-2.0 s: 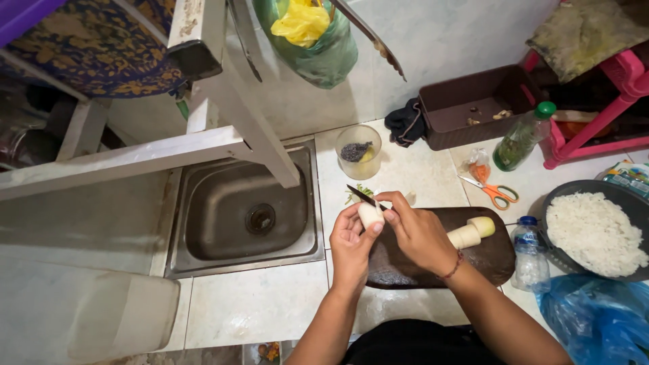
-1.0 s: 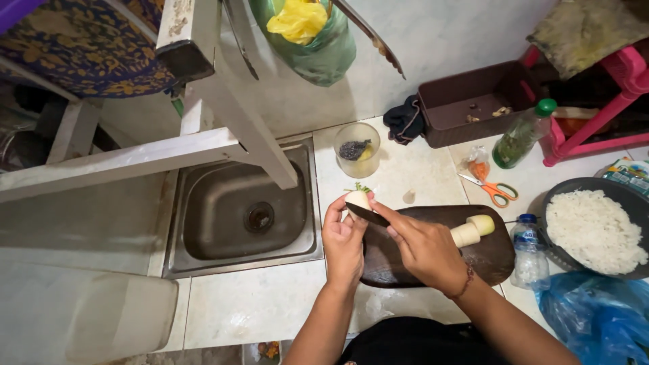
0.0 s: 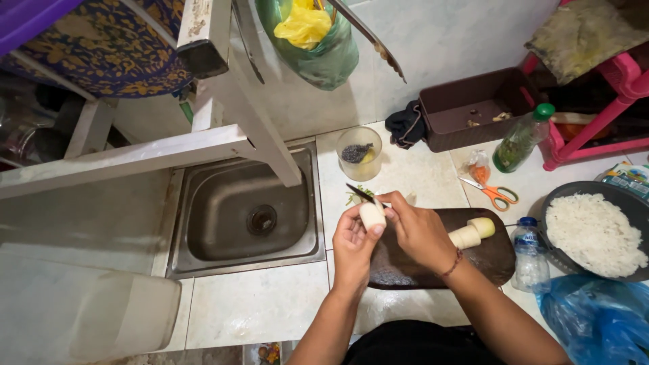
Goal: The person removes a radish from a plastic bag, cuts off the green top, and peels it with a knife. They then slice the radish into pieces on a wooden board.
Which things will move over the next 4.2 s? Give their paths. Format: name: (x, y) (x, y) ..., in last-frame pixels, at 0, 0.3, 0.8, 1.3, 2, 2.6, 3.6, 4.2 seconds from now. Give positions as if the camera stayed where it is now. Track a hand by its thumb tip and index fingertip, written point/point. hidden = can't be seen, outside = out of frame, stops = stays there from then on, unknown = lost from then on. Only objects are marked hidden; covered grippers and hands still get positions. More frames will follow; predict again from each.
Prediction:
small dark-bladed knife: (364, 196) (360, 193) (363, 219) (365, 212) (365, 201) (347, 191) (364, 214) (361, 185)
short white radish piece: (372, 216) (359, 213) (355, 207) (362, 212) (371, 217) (349, 213) (355, 208) (363, 215)
left hand: (380, 225)/(369, 207) (365, 221)/(352, 202) (361, 219)/(346, 199) (372, 222)/(357, 201) (378, 224)/(363, 204) (355, 219)/(339, 202) (366, 221)/(348, 199) (371, 225)/(356, 203)
right hand: (388, 210)/(379, 197) (376, 205)/(371, 204) (382, 232)/(368, 204) (385, 226)/(379, 205) (388, 213)/(380, 196) (361, 198)/(361, 203) (385, 229)/(367, 201) (382, 203)/(367, 181)

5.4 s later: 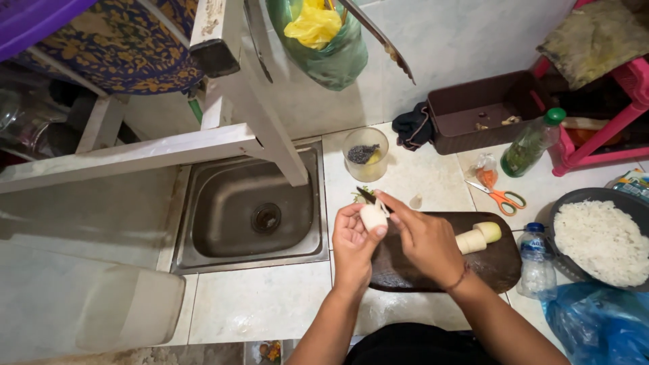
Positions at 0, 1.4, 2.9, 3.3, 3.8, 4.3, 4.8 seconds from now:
small dark-bladed knife: (370, 198) (362, 219) (362, 220) (362, 214) (358, 205) (364, 188) (364, 216)
short white radish piece: (373, 217) (351, 206) (352, 206) (355, 209) (360, 213) (372, 220) (352, 211)
left hand: (383, 227)/(364, 205) (359, 218)/(345, 198) (359, 216)/(344, 198) (365, 219)/(347, 200) (367, 220)/(350, 202) (376, 229)/(362, 207) (359, 220)/(345, 200)
right hand: (394, 217)/(378, 191) (383, 231)/(365, 207) (384, 235)/(367, 206) (385, 230)/(367, 201) (382, 222)/(365, 195) (389, 207)/(372, 183) (391, 238)/(374, 208)

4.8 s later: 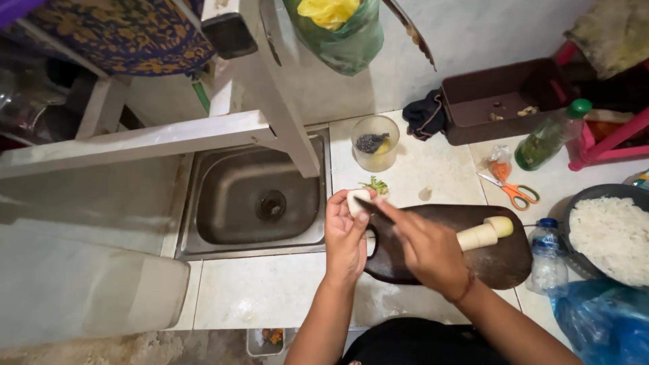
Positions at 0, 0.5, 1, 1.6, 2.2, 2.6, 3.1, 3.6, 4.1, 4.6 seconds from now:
small dark-bladed knife: (371, 208) (368, 190) (430, 176) hidden hidden hidden (401, 235) (401, 237) (399, 225) (403, 218)
short white radish piece: (358, 202) (368, 212) (357, 215) (391, 205) (423, 196) stops
thick white radish piece: (467, 239) (467, 239) (467, 239) (467, 239) (480, 242) (417, 226) (399, 217) stops
left hand: (365, 212)/(351, 191) (373, 222)/(358, 200) (359, 218)/(348, 201) (408, 200)/(415, 192) (471, 260)/(470, 236) (407, 223)/(412, 218) (399, 232)/(389, 207) stops
right hand: (398, 230)/(382, 199) (398, 216)/(379, 184) (441, 202)/(436, 169) (528, 264)/(541, 235) (484, 249)/(495, 233) (481, 244)/(497, 220) (424, 258)/(414, 227) (425, 259)/(414, 226) (422, 244)/(416, 220) (426, 237)/(415, 208)

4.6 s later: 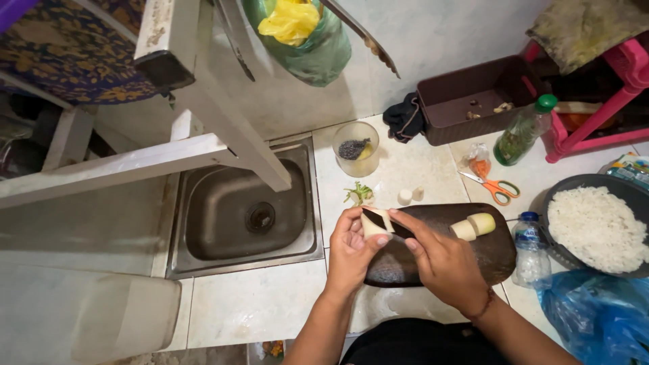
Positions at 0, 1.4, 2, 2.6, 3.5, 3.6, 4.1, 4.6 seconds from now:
small dark-bladed knife: (383, 222) (362, 218) (364, 209) (373, 177) (361, 209) (360, 205) (365, 210) (368, 174)
thick white radish piece: (375, 224) (355, 215) (359, 220) (345, 209) (354, 212) (356, 214) (352, 210) (351, 208)
left hand: (385, 236)/(372, 211) (368, 225)/(347, 203) (371, 230)/(351, 206) (354, 217)/(336, 198) (367, 221)/(349, 198) (369, 222)/(351, 200) (365, 219)/(345, 197) (362, 216)/(342, 197)
right hand: (407, 239)/(394, 211) (390, 237)/(370, 205) (393, 229)/(372, 198) (393, 202)/(371, 176) (390, 231)/(369, 201) (389, 225)/(370, 196) (395, 233)/(373, 204) (391, 198)/(373, 173)

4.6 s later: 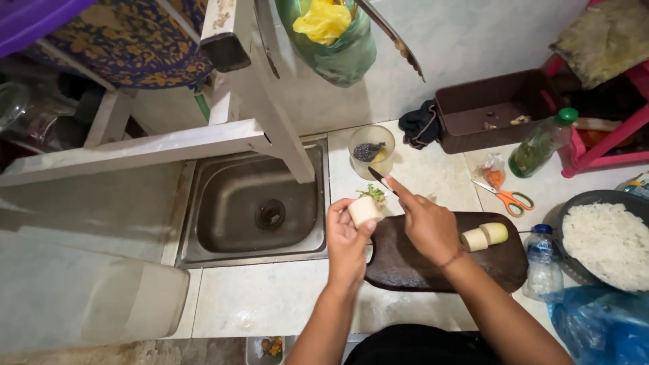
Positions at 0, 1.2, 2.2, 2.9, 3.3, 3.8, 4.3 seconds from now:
small dark-bladed knife: (381, 179) (375, 212) (376, 176) (378, 215) (377, 204) (381, 181) (386, 192)
thick white radish piece: (364, 211) (367, 211) (359, 207) (367, 203) (370, 205) (381, 211) (369, 209)
left hand: (374, 220)/(355, 200) (380, 220)/(364, 199) (367, 214)/(352, 194) (377, 213)/(362, 192) (381, 214)/(366, 193) (389, 222)/(376, 199) (377, 217)/(365, 197)
right hand: (403, 205)/(387, 178) (403, 235)/(384, 201) (400, 204)/(380, 175) (404, 236)/(387, 204) (402, 225)/(387, 193) (406, 207)/(393, 179) (404, 219)/(392, 189)

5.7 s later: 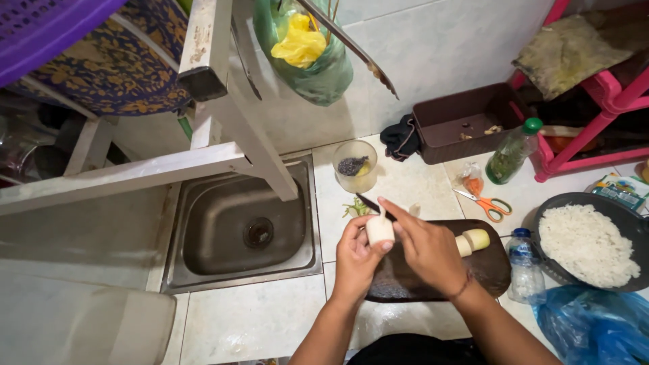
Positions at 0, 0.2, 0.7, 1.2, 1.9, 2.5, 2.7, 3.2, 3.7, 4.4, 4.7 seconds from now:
small dark-bladed knife: (372, 206) (370, 197) (368, 229) (375, 231) (371, 219) (358, 197) (363, 202) (367, 235) (371, 229) (372, 216) (373, 206)
thick white radish piece: (380, 231) (356, 221) (356, 217) (359, 218) (365, 224) (349, 219) (350, 222) (359, 218) (364, 220) (374, 231) (377, 232)
left hand: (390, 243)/(378, 219) (367, 229)/(352, 211) (365, 227)/(348, 208) (367, 228)/(351, 209) (374, 232)/(358, 211) (355, 227)/(339, 210) (357, 229)/(342, 210) (368, 233)/(350, 209) (374, 234)/(357, 210) (383, 240)/(369, 215) (383, 244)/(371, 217)
right hand: (397, 226)/(383, 199) (389, 217)/(376, 192) (391, 247)/(377, 218) (397, 249)/(380, 220) (395, 238)/(380, 210) (382, 217)/(363, 195) (383, 225)/(367, 197) (393, 256)/(376, 221) (395, 249)/(380, 218) (399, 239)/(385, 209) (396, 230)/(382, 202)

